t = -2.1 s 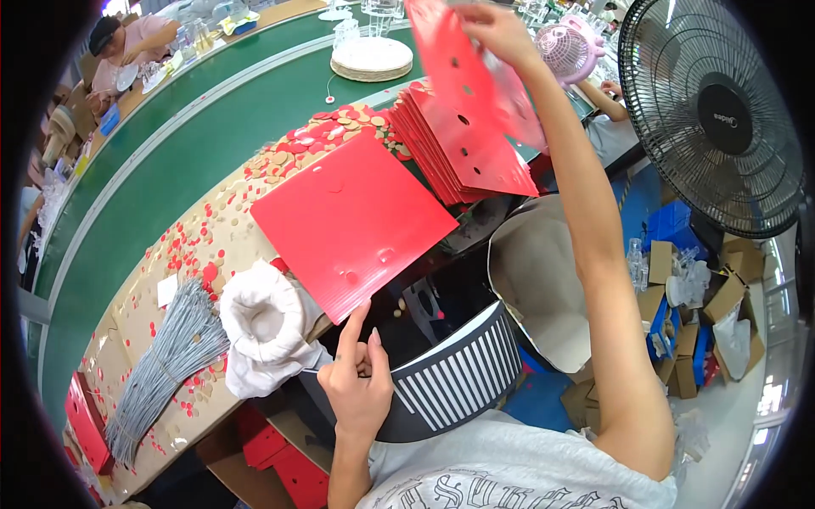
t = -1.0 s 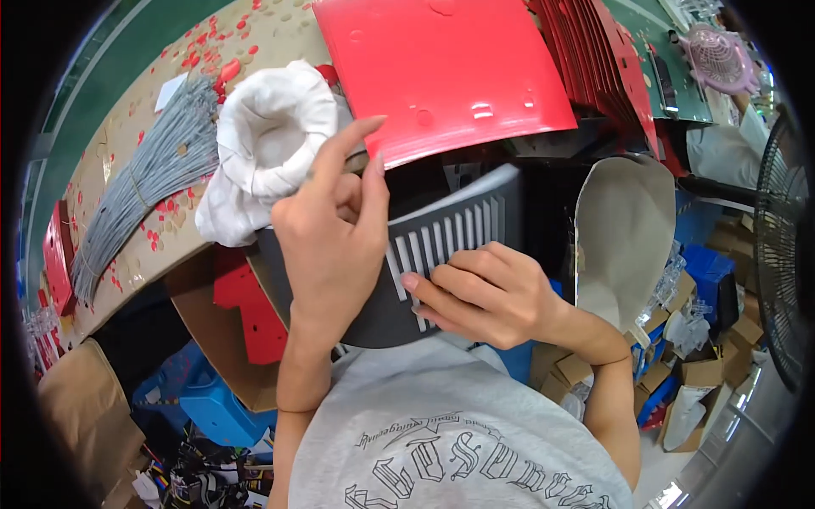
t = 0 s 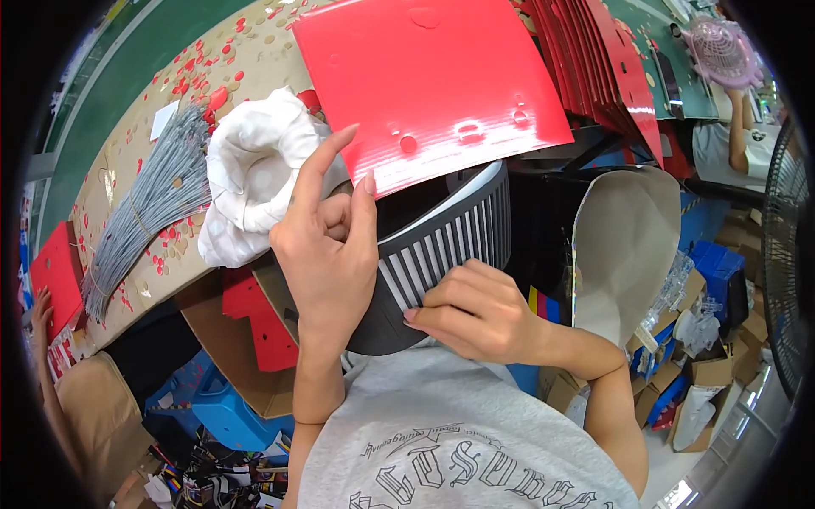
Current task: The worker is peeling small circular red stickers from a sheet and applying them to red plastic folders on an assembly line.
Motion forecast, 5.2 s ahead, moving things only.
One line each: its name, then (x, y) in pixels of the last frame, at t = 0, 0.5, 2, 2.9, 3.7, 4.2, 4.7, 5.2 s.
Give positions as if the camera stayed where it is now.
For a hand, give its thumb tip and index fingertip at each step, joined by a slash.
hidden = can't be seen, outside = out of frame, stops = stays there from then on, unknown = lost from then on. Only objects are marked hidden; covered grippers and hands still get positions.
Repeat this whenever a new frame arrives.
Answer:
red glossy card with holes: (427, 87) (427, 87) (427, 87) (427, 87) (435, 69) (393, 29) outside (606, 57)
small black sticker: (409, 318) (446, 191) (382, 114) (382, 114) (382, 114) (369, 99) outside (583, 45)
left hand: (363, 182)/(346, 136) (410, 216)/(412, 159) (400, 206)/(407, 143) (412, 206)/(414, 144) (414, 192)/(412, 131) (420, 210)/(424, 147) (438, 236)/(451, 191) (431, 232)/(444, 197)
right hand: (419, 319)/(420, 312) (462, 198)/(472, 184) (430, 42)/(421, 17) (435, 15)/outside (437, 9)/outside outside unknown

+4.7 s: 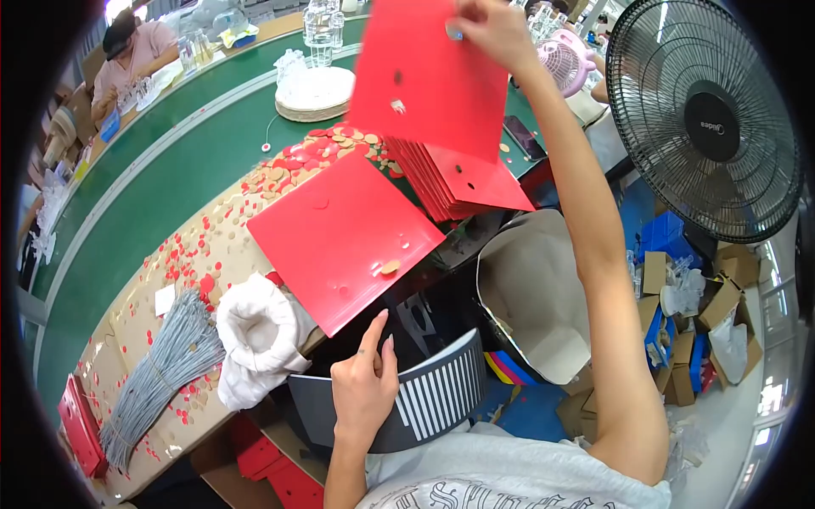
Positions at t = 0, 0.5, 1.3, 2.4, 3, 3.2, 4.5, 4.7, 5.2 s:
red glossy card with holes: (430, 70) (458, 156) stops
small black sticker: (399, 78) (439, 158) hidden hidden hidden hidden hidden hidden hidden
small black sticker: hidden hidden hidden (346, 298) (319, 277) stops
left hand: (386, 345)/(380, 312) (380, 344)/(378, 317) (305, 336)/(291, 314) (358, 337)/(341, 295) stops
right hand: (444, 22)/(451, 9) (449, 121)/(445, 112) (394, 419)/(384, 411) (363, 295)/(361, 287) (325, 270)/(325, 263) (326, 271)/(325, 264) (318, 217)/(311, 188) (321, 204)/(313, 182) (318, 199)/(313, 182)

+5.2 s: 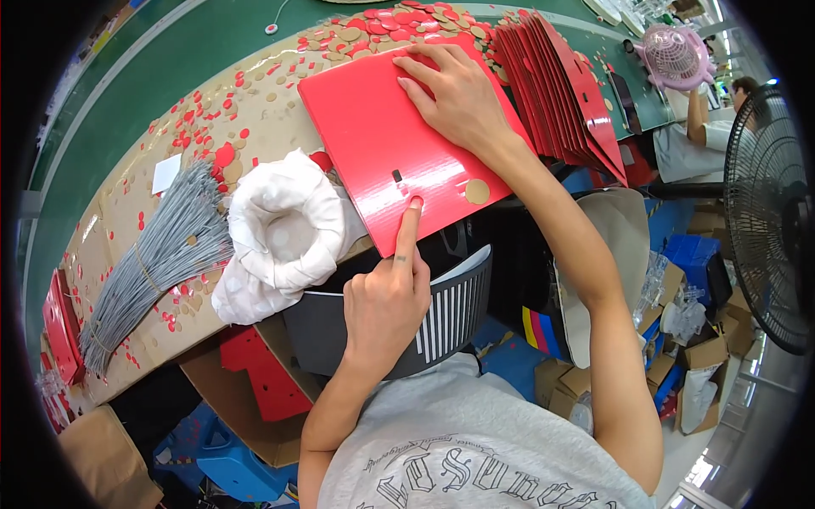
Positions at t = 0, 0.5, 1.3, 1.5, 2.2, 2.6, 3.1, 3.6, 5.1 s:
red glossy card with holes: (407, 143) (407, 143) (421, 131) (402, 109) (576, 89) (569, 100) (601, 117) stops
small black sticker: (397, 176) (397, 176) (395, 176) (389, 183) (575, 83) (569, 95) hidden hidden hidden
left hand: (406, 257)/(412, 203) (412, 256)/(413, 200) (407, 249)/(409, 198) (410, 269)/(415, 223) (418, 260)/(430, 234) (416, 254)/(426, 234) (401, 264)/(405, 240) (343, 254)/(339, 227) (422, 248)/(415, 194)
right hand: (406, 80)/(403, 59) (419, 64)/(400, 34) (410, 51)/(383, 22) outside (587, 48)/(585, 35) (575, 63)/(568, 46) (442, 367)/(429, 357) (429, 379)/(429, 369) (436, 180)/(442, 164)

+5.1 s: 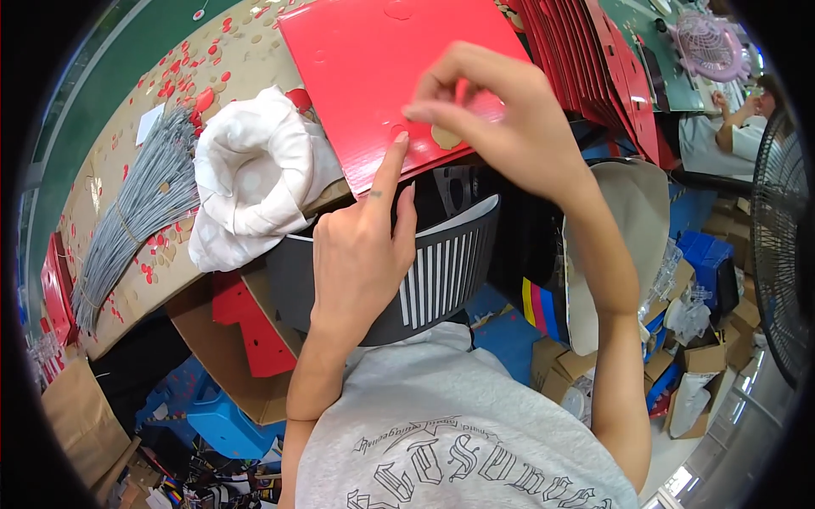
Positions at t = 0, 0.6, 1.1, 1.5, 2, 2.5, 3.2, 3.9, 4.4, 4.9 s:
red glossy card with holes: (395, 83) (395, 83) (395, 83) (395, 83) (395, 83) (395, 83) (389, 53) (635, 76) (607, 85) (594, 47)
small black sticker: (406, 113) (364, 105) (376, 105) (376, 105) (376, 105) (376, 105) (376, 110) hidden hidden hidden
left hand: (405, 196)/(398, 133) (400, 189)/(397, 130) (400, 195)/(401, 132) (404, 195)/(404, 132) (404, 191)/(403, 134) (408, 190)/(403, 130) (414, 196)/(407, 137) (443, 220)/(449, 195) (434, 210)/(437, 189) (437, 212)/(440, 194)
right hand: (417, 114)/(427, 96) (369, 102)/(378, 87) (397, 55)/(401, 20) (401, 37)/(404, 7) (390, 19)/outside (405, 8)/outside outside (635, 29)/(636, 18) (615, 58)/(612, 40) (601, 9)/outside

